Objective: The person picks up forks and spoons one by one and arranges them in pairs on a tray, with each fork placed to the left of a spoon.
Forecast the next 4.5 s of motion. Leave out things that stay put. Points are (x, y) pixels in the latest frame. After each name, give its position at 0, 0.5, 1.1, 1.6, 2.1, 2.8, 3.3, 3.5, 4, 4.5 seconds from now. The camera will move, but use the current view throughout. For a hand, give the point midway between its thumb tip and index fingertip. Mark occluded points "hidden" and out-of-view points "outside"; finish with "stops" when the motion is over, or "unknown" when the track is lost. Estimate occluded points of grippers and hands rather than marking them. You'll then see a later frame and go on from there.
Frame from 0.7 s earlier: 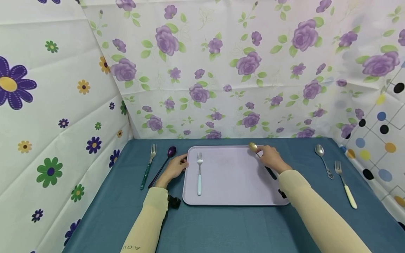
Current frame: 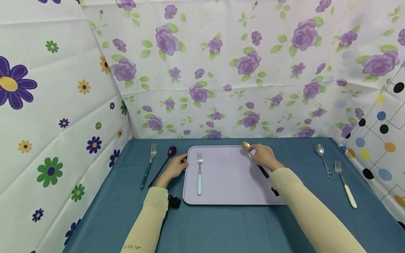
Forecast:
gold spoon with dark green handle: (256, 160) (250, 160) (243, 161) (237, 162) (231, 163) (224, 166) (219, 167) (217, 168) (214, 171) (211, 173)
right hand: (249, 153) (243, 154) (237, 155) (231, 156) (225, 157) (217, 160) (212, 161) (211, 161) (209, 166) (207, 167)

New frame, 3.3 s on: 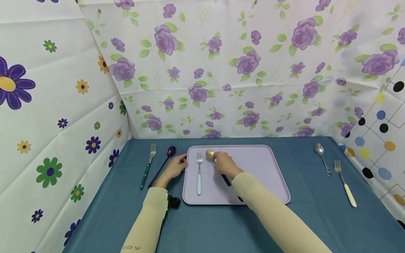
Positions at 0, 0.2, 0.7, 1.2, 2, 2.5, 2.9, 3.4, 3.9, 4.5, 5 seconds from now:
gold spoon with dark green handle: (218, 167) (217, 168) (214, 171) (211, 172) stops
right hand: (212, 161) (210, 161) (209, 166) (206, 167) (205, 167) (205, 168) (206, 165) (206, 165) (208, 163) (221, 154) (236, 152)

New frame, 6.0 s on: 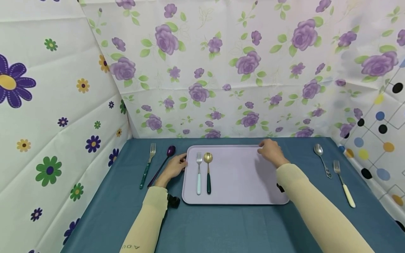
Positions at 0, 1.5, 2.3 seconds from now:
right hand: (256, 147) (276, 148) (289, 149)

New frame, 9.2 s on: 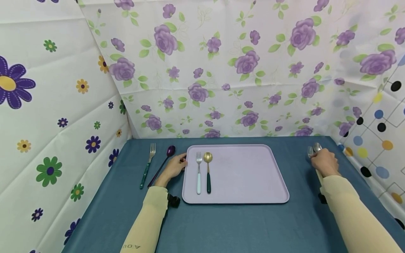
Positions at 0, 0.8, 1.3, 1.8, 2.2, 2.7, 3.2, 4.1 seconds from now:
fork with cream handle: (318, 171) (308, 168) (303, 166) (298, 165) (290, 164) (283, 163) (276, 162) (264, 162)
right hand: (308, 158) (298, 154) (293, 153) (289, 152) (282, 152) (274, 151) (267, 150) (256, 151)

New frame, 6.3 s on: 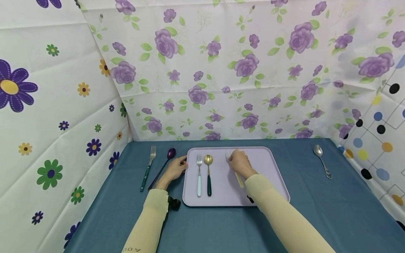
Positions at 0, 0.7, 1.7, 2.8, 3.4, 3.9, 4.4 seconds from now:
fork with cream handle: (235, 170) (229, 173) (225, 175) stops
right hand: (228, 161) (223, 165) (221, 166) (222, 167) (226, 164) (231, 158) (241, 154)

